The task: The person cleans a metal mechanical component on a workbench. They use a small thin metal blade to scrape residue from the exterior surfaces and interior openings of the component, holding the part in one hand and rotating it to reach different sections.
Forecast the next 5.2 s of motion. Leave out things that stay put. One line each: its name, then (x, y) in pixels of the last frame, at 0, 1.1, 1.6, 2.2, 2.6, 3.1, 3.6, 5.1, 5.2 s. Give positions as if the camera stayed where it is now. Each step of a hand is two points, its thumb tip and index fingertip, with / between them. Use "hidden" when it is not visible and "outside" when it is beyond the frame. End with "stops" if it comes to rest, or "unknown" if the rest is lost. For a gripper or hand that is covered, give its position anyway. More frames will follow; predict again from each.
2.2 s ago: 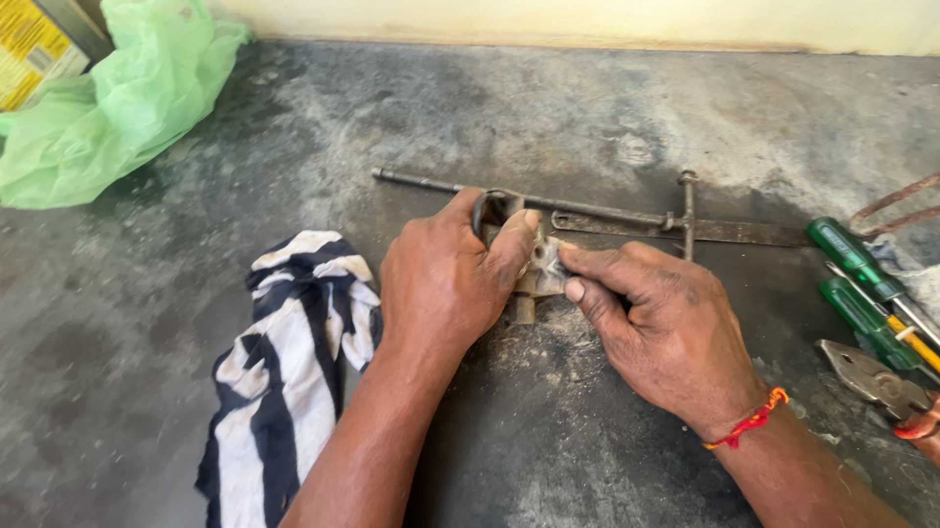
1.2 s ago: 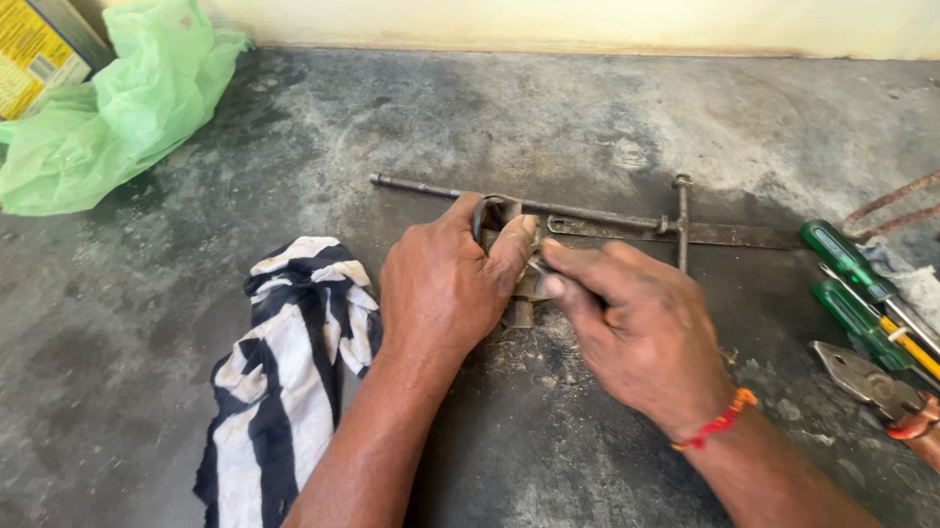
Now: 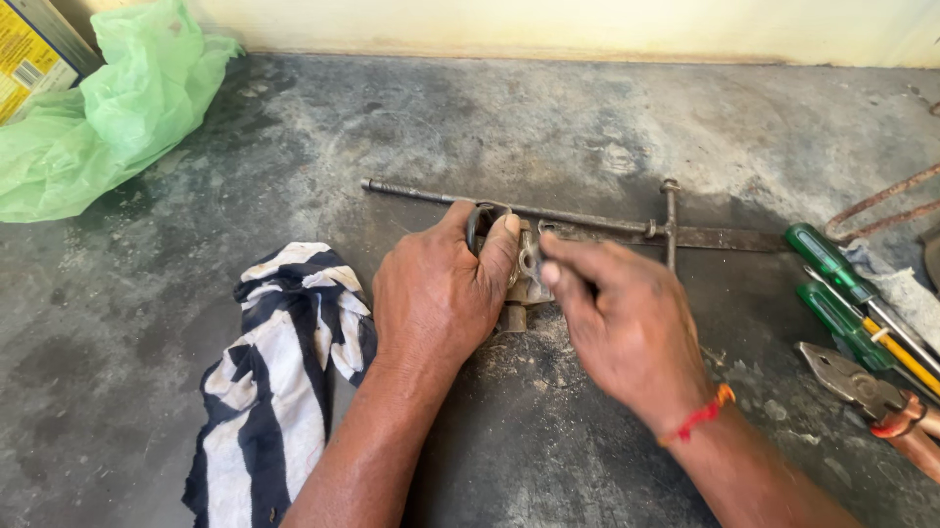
thin flat metal blade: (546, 258) (540, 269) (540, 252) (537, 249) (551, 255) (583, 286) (572, 288) (550, 271) (549, 256)
left hand: (515, 219)/(482, 246) (515, 218)/(482, 242) (512, 222)/(479, 243) (501, 222)/(482, 238) (509, 233)/(492, 247) (514, 242)/(499, 240) (512, 224)/(502, 206) (500, 207)/(489, 213) (499, 214)/(488, 221)
right hand: (540, 269)/(542, 242) (542, 262)/(542, 229) (545, 264)/(544, 235) (537, 256)/(537, 229) (547, 262)/(548, 229) (562, 301)/(561, 252) (550, 301)/(551, 258) (532, 261)/(547, 250) (541, 265)/(552, 262)

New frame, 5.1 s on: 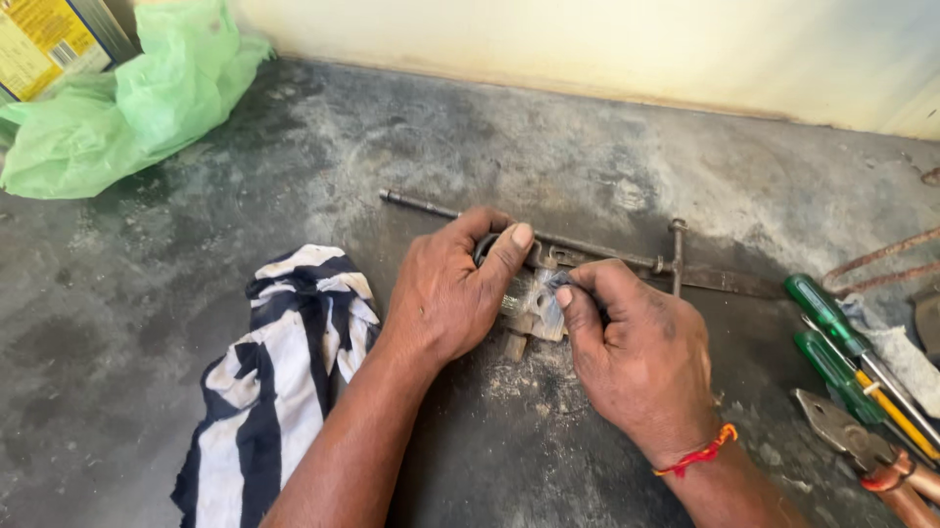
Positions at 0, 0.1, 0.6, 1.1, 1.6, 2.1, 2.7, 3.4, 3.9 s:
thin flat metal blade: (573, 286) (570, 272) (563, 283) (552, 266) (560, 270) (568, 272) (549, 283) (622, 242) (650, 275)
right hand: (556, 275)/(571, 265) (561, 280)/(572, 278) (553, 275)/(563, 265) (551, 275)/(557, 270) (552, 273)/(564, 265) (558, 279)/(568, 268) (550, 285)/(559, 270) (623, 268)/(629, 222) (673, 283)/(660, 240)

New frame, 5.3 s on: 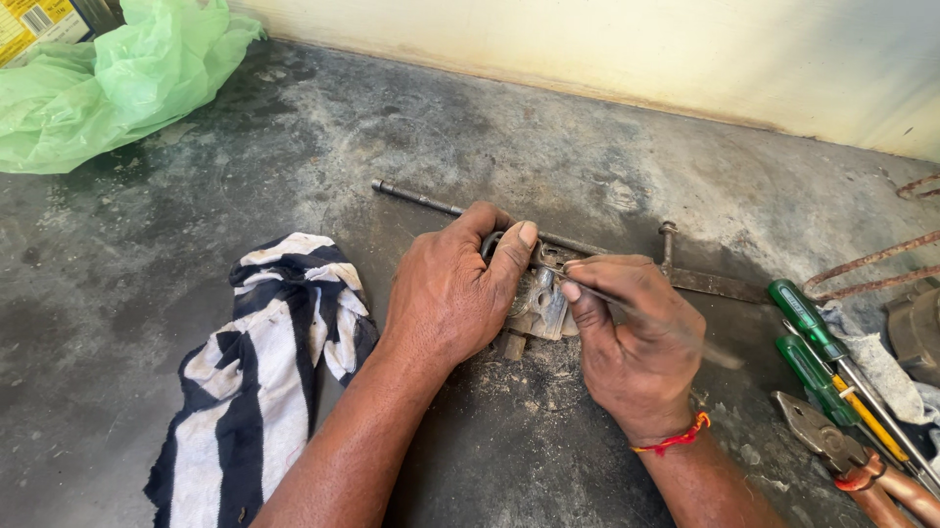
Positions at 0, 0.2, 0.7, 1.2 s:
thin flat metal blade: (646, 318) (628, 343) (617, 293) (614, 235)
right hand: (567, 284)/(572, 272) (554, 292)/(563, 279) (568, 272)/(570, 266) (558, 267)/(561, 254)

